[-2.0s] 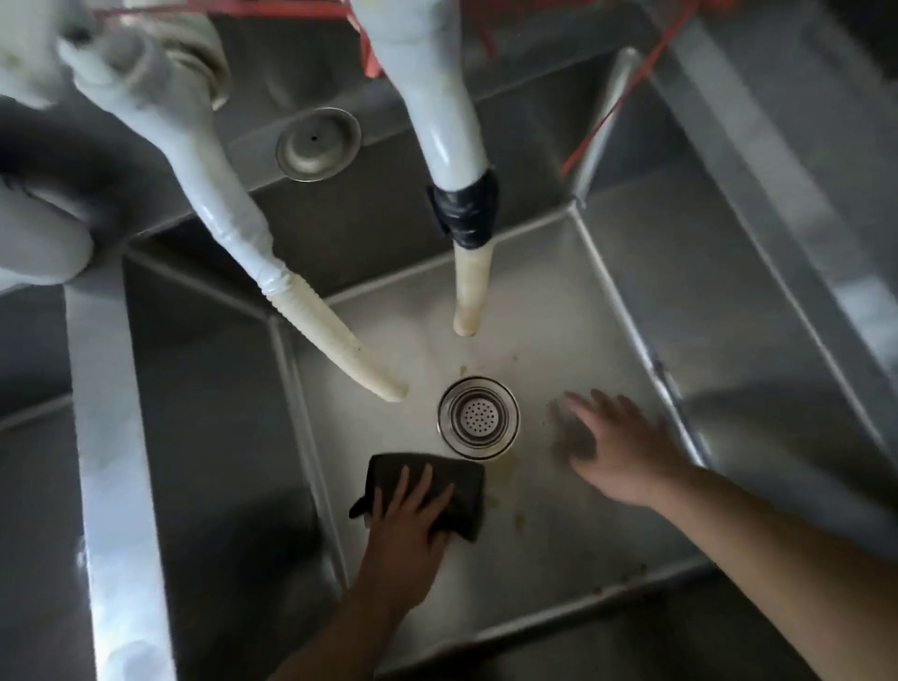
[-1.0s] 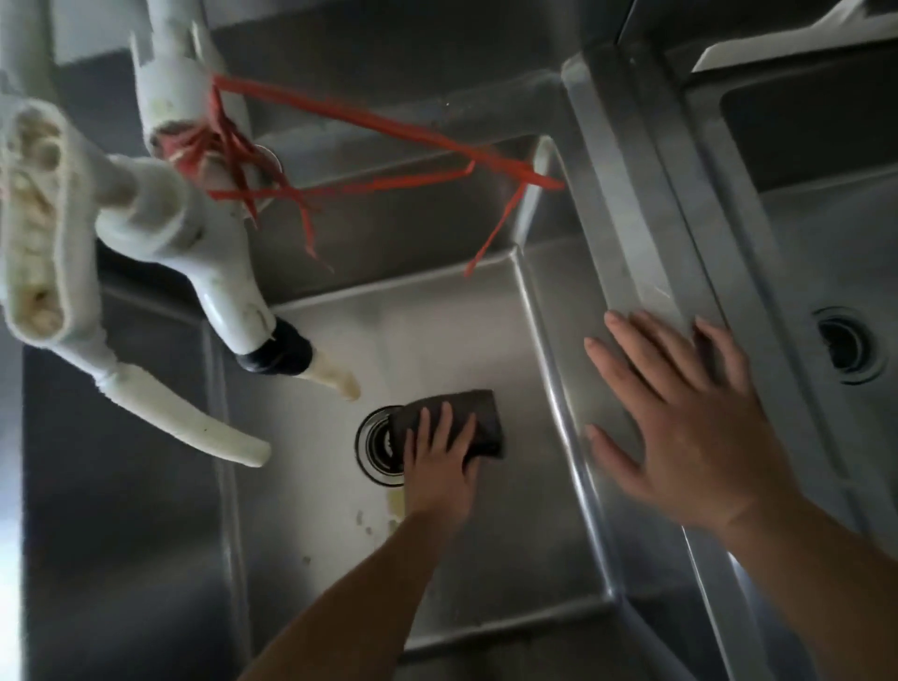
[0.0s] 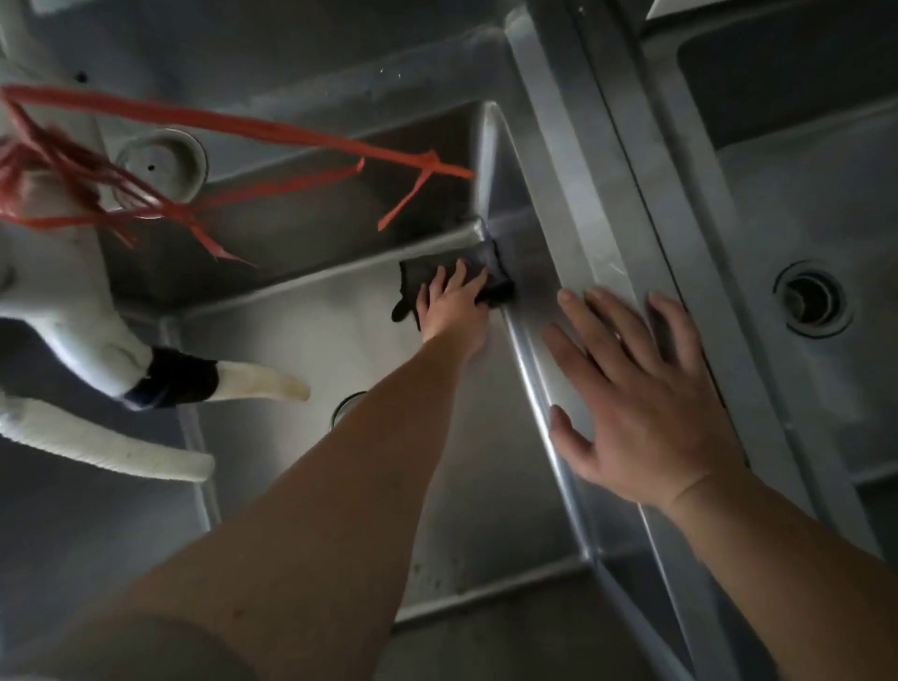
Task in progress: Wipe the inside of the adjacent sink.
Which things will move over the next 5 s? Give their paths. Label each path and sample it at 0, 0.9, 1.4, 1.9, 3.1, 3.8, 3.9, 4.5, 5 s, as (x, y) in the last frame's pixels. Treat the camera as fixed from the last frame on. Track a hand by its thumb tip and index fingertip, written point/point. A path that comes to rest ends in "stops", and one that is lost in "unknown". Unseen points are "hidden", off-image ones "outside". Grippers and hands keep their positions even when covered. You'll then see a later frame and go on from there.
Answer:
dark gray cleaning cloth: (452, 279) (423, 528) (435, 446) (410, 625) (391, 562) outside outside (409, 467) (378, 510)
left hand: (479, 300)/(482, 268) (432, 506)/(433, 499) (440, 486)/(463, 459) (431, 607)/(436, 594) (379, 622)/(414, 605) outside/(294, 664) outside outside outside
right hand: (560, 402)/(564, 326) outside outside outside outside outside outside (429, 495)/(419, 470) (383, 530)/(364, 508)

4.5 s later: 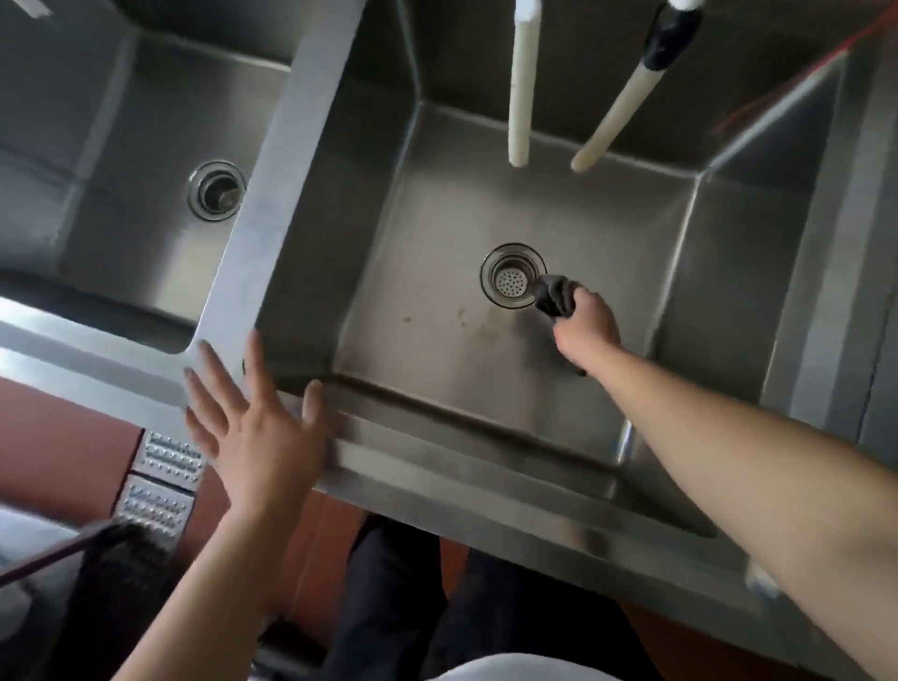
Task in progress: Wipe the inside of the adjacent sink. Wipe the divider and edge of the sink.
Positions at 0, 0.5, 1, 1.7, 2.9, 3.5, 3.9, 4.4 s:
dark gray cleaning cloth: (557, 299) (490, 332) (468, 262) (441, 343) (523, 426) (498, 594) outside outside
left hand: (318, 385)/(255, 335) (300, 393)/(230, 367) (300, 394)/(231, 366) (302, 392)/(232, 366) (302, 389)/(237, 358) (432, 569)/(470, 500) outside/(749, 638) (847, 634)/(877, 577)
right hand: (563, 324)/(559, 308) (489, 345)/(476, 327) (487, 266)/(469, 253) (441, 336)/(421, 331) (531, 420)/(505, 419) (533, 601)/(517, 514) outside outside

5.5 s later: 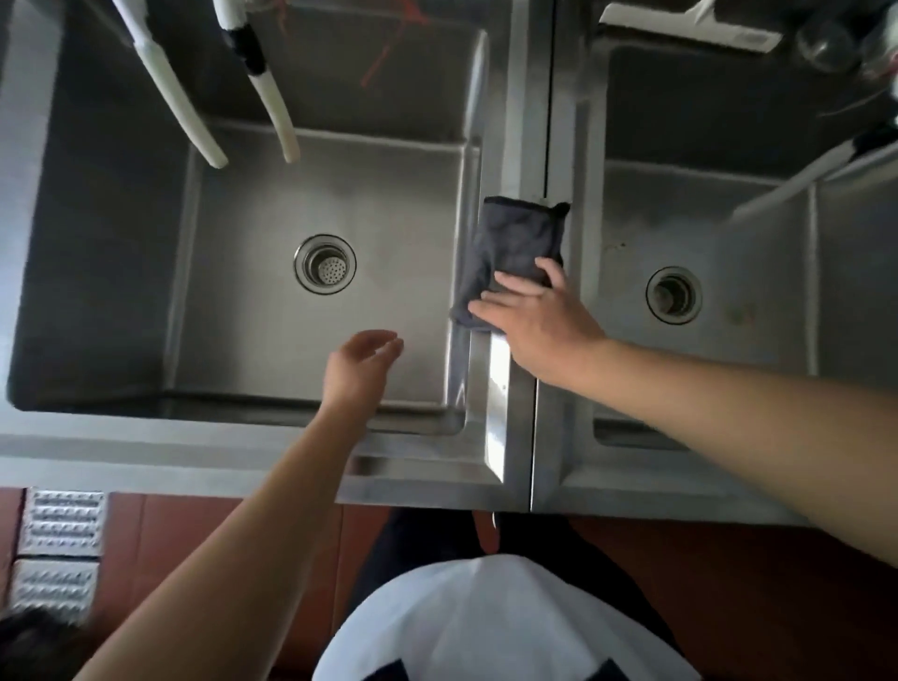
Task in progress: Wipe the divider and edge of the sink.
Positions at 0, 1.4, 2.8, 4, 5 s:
dark gray cleaning cloth: (514, 258) (837, 409) (586, 254) (581, 329) (587, 390)
left hand: (405, 345)/(400, 338) (640, 405)/(625, 340) (607, 217)/(578, 164) (609, 213)/(580, 159) (590, 421)/(574, 376)
right hand: (508, 311)/(473, 295) (795, 386)/(776, 361) (560, 296)/(561, 261) (564, 365)/(549, 332) (590, 414)/(551, 415)

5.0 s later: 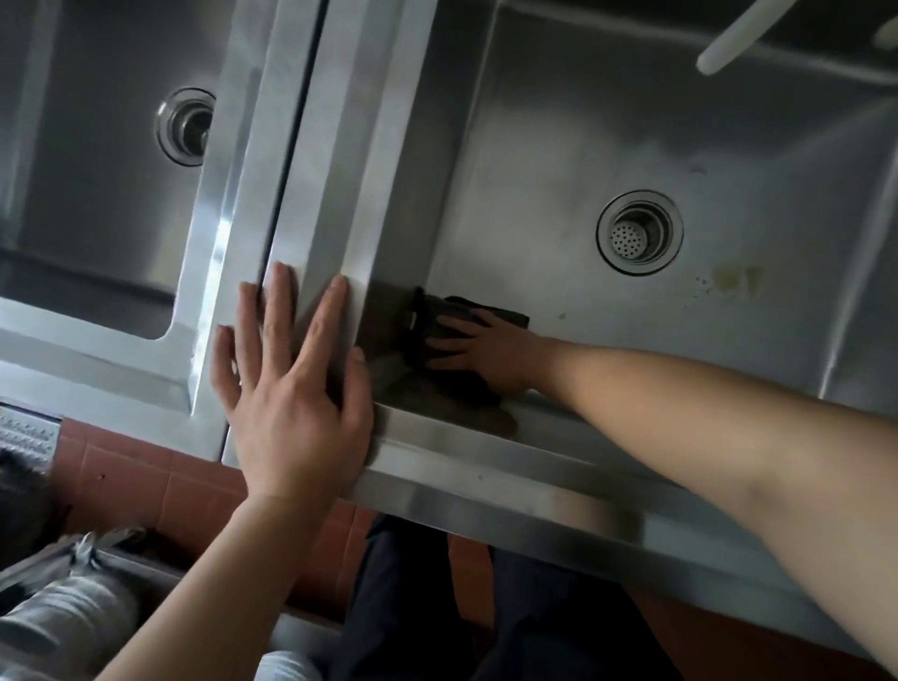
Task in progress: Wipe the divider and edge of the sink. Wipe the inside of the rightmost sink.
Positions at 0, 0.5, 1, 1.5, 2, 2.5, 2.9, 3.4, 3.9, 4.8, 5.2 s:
dark gray cleaning cloth: (463, 334) (616, 301) (486, 313) (522, 367) (529, 353) (507, 321) (560, 331) (487, 578) (448, 502) outside (893, 280)
left hand: (349, 354)/(332, 281) (351, 351)/(333, 280) (353, 350)/(339, 281) (356, 357)/(345, 286) (502, 382)/(517, 356) (518, 343)/(547, 328) (539, 322)/(546, 310) (448, 491)/(466, 437) (297, 432)/(325, 351) (615, 443)/(612, 382) (577, 322)/(554, 270)
right hand: (479, 369)/(427, 361) (622, 349)/(594, 302) (483, 361)/(466, 319) (653, 471)/(653, 427) (684, 471)/(684, 452) (700, 469)/(714, 454) (700, 475)/(714, 447) (505, 528)/(587, 389) (353, 520)/(397, 424) outside (841, 306)/(871, 249)

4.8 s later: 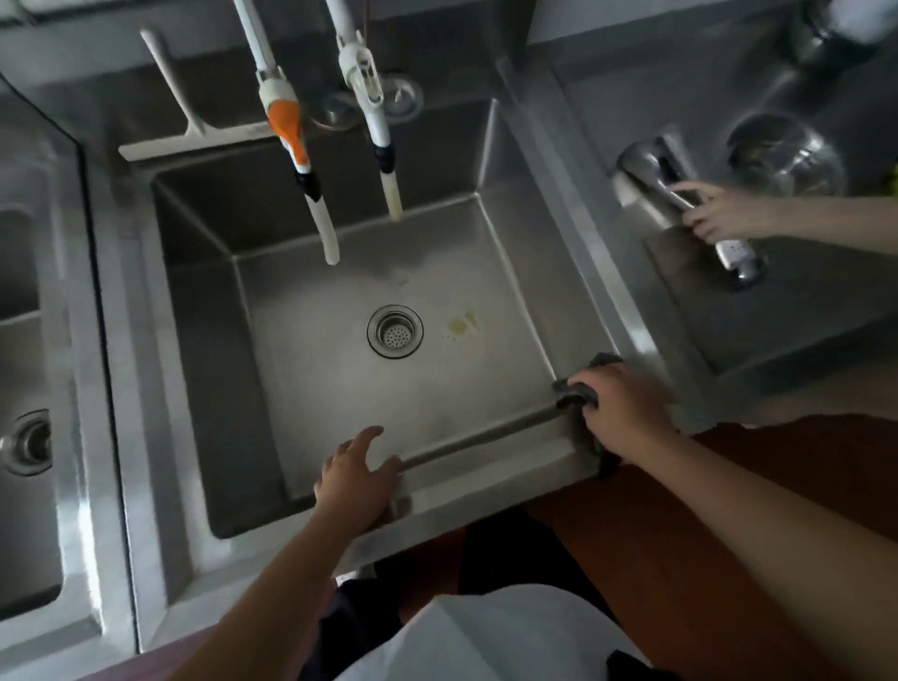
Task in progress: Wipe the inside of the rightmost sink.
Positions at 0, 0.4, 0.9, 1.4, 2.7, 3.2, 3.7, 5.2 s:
dark gray cleaning cloth: (596, 400) (492, 294) (458, 323) (457, 255) (343, 352) (349, 332) (447, 229) (497, 387)
left hand: (394, 460)/(382, 429) (372, 406)/(344, 384) (346, 398)/(314, 380) (345, 399)/(313, 379) (318, 380)/(305, 363) (372, 350)/(340, 341) (463, 243)/(439, 220) (493, 420)/(518, 400)
right hand: (589, 406)/(570, 382) (487, 316)/(482, 284) (436, 355)/(434, 320) (440, 262)/(448, 234) (329, 364)/(322, 339) (494, 258)/(486, 233) (543, 219)/(545, 174) (497, 396)/(520, 383)

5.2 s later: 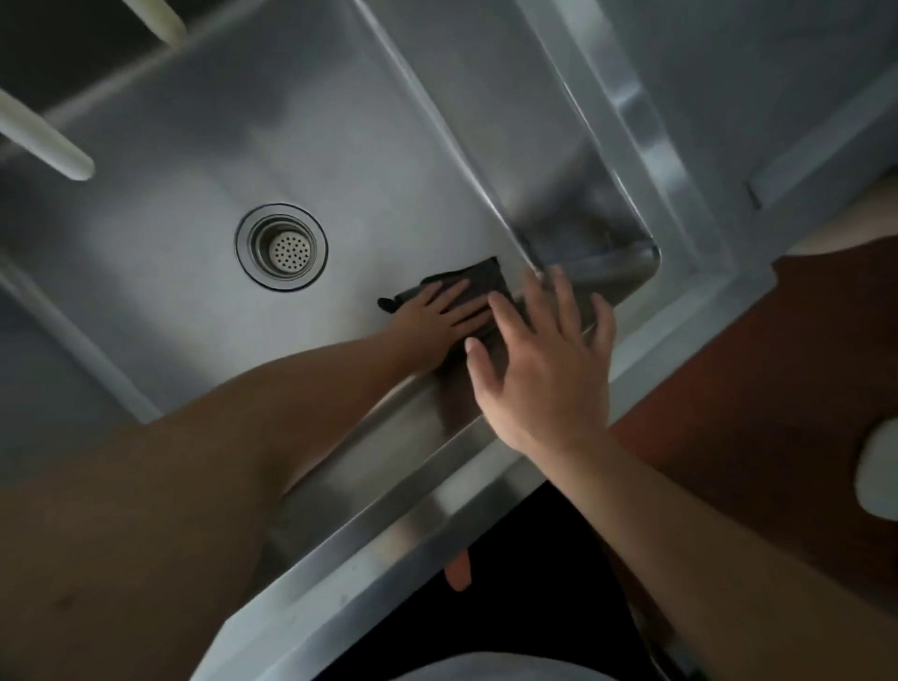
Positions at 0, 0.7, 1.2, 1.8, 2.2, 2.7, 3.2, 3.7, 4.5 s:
dark gray cleaning cloth: (456, 296) (346, 386) (438, 247) (322, 379) (283, 443) (278, 433) (116, 387) (209, 412) outside
left hand: (461, 340)/(487, 302) (345, 426)/(368, 396) (440, 288)/(458, 242) (321, 432)/(344, 381) (18, 404)/outside outside outside outside outside
right hand: (472, 338)/(497, 300) (485, 347)/(511, 303) (489, 348)/(514, 303) (484, 348)/(509, 306) (444, 386)/(389, 326) (315, 443)/(268, 451) (167, 381)/(143, 377) (249, 439)/(203, 448) outside

